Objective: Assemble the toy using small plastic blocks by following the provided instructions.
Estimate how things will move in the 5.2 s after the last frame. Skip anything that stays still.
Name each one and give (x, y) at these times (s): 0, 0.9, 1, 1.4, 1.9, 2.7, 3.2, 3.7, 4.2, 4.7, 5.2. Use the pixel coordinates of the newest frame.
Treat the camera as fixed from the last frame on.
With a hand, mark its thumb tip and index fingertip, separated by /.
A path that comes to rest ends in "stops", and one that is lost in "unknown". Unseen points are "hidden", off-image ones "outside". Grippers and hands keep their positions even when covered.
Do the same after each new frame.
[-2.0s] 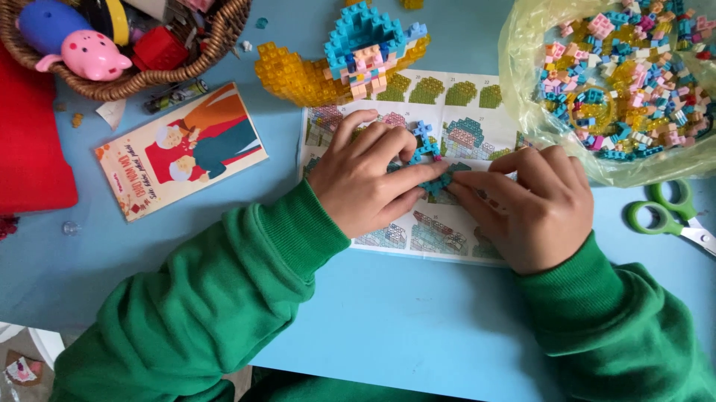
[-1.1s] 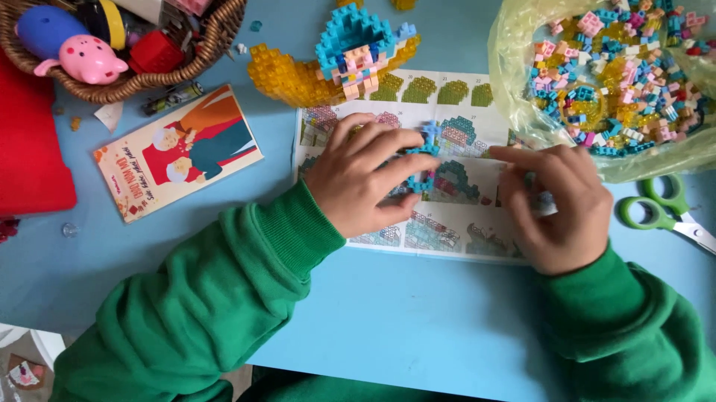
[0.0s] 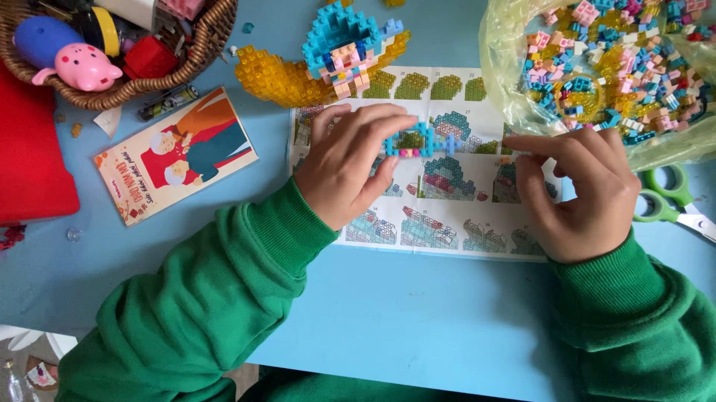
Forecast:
blue ring-shaped block assembly: (416, 142) (426, 213) (428, 213) (435, 211) (433, 224) (446, 212) (449, 210) (448, 209) (450, 207) (442, 213) (439, 213)
left hand: (389, 151)/(411, 121) (406, 230)/(403, 182) (405, 231)/(399, 183) (410, 228)/(406, 191) (409, 232)/(396, 211) (402, 223)/(388, 207) (401, 215)/(388, 205) (404, 214)/(392, 208) (421, 233)/(410, 207) (418, 227)/(403, 211) (419, 230)/(400, 216)
right hand: (532, 154)/(512, 144) (449, 232)/(457, 205) (451, 233)/(458, 207) (450, 242)/(464, 215) (455, 243)/(465, 224) (473, 224)/(478, 214) (475, 227)/(482, 216) (474, 228)/(483, 217) (470, 225)/(493, 224) (454, 236)/(481, 230) (459, 234)/(483, 227)

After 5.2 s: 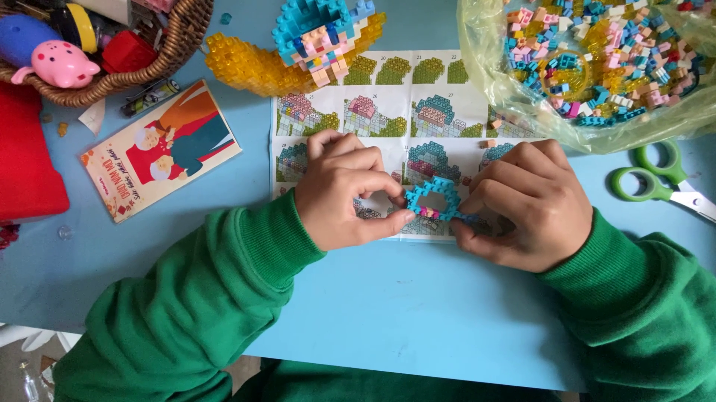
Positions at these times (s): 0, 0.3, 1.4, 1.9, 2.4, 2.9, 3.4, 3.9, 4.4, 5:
tiny peach block: hidden hidden (504, 126) (504, 126) (504, 126) (504, 126) (504, 126) (505, 135) (530, 145) (539, 149)
left hand: (413, 218)/(394, 204) (421, 220)/(392, 195) (403, 214)/(402, 196) (404, 214)/(404, 195) (404, 212)/(404, 193) (406, 213)/(404, 194) stops
right hand: (453, 220)/(477, 212) (462, 216)/(470, 206) (509, 178)/(510, 165) (621, 96)/(627, 86) (604, 103)/(618, 87) (609, 100)/(608, 86) (501, 164)/(517, 124) (506, 143)/(515, 118) (535, 145)/(542, 129) (490, 156)/(508, 133)

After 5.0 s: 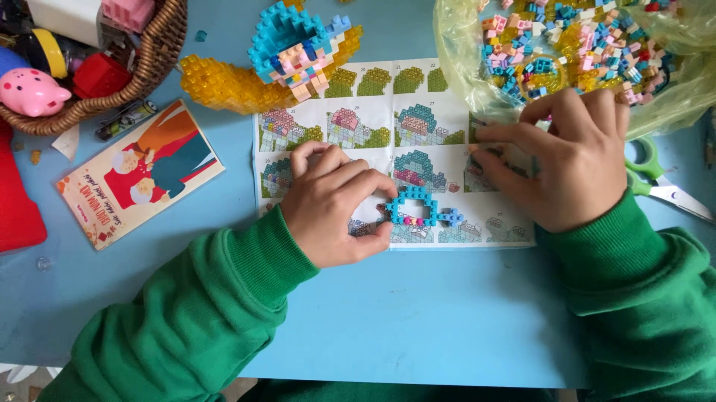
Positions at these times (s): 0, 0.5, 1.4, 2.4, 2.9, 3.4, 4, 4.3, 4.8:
blue ring-shaped block assembly: (414, 207) (414, 208) (415, 210) (410, 215) stops
tiny peach block: (516, 142) (524, 145) (499, 153) stops
left hand: (389, 218)/(387, 199) (389, 218)/(387, 198) (388, 223)/(387, 205) (384, 228)/(383, 210) stops
right hand: (470, 151)/(487, 128) (527, 146)/(524, 134) (537, 55)/(516, 33) (532, 31)/(513, 1) (548, 11)/(523, 14) (542, 10)/outside (545, 18)/outside (510, 29)/(475, 19) (534, 14)/(494, 20)

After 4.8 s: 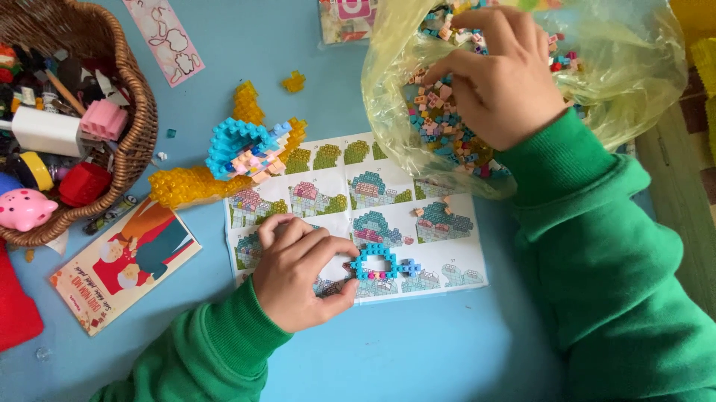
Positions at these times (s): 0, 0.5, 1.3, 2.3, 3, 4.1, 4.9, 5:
right hand: (464, 68)/(432, 75) (482, 85)/(444, 101) (480, 153)/(469, 143) (532, 177)/(549, 133) (511, 159)/(527, 120) (526, 143)/(548, 95) (546, 100)/(537, 91) (542, 105)/(530, 88)

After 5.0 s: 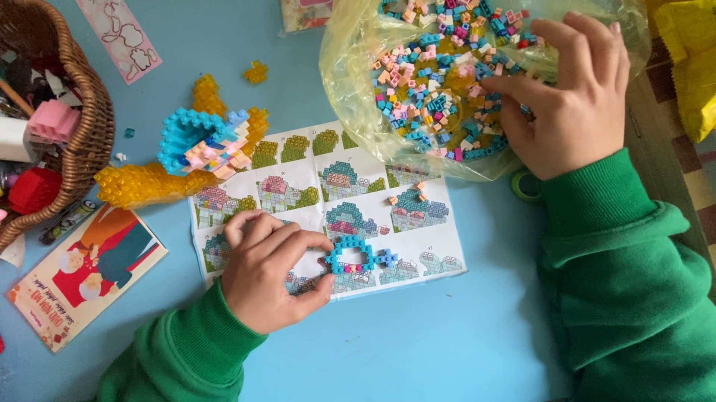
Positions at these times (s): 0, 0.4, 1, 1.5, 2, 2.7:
tiny peach block: hidden hidden hidden (387, 241) (359, 212) (362, 219)
right hand: (505, 90)/(492, 74) (505, 86)/(499, 71) (483, 76)/(506, 53) (393, 242)/(401, 229) (369, 210)/(367, 197) (369, 225)/(367, 202)

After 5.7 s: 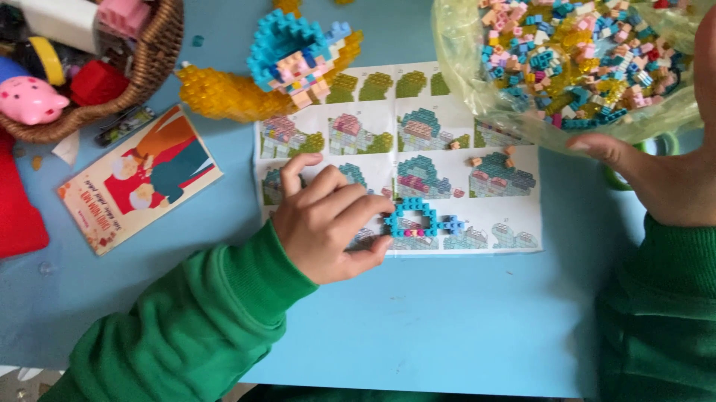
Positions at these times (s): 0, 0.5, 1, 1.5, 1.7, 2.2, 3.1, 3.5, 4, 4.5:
blue ring-shaped block assembly: (413, 219) (390, 219) (390, 219) (390, 219) (390, 219) (390, 219) (408, 231) (398, 231) stops
tiny peach block: (455, 144) (455, 144) (455, 144) (455, 144) (455, 144) (449, 184) (437, 257) (412, 259) (408, 262) (404, 265)
left hand: (390, 230)/(384, 210) (371, 249)/(360, 230) (260, 221)/(244, 217) (250, 204)/(234, 204) (250, 208)/(233, 207) (290, 242)/(279, 238) (415, 242)/(389, 242) (398, 248)/(392, 241) stops

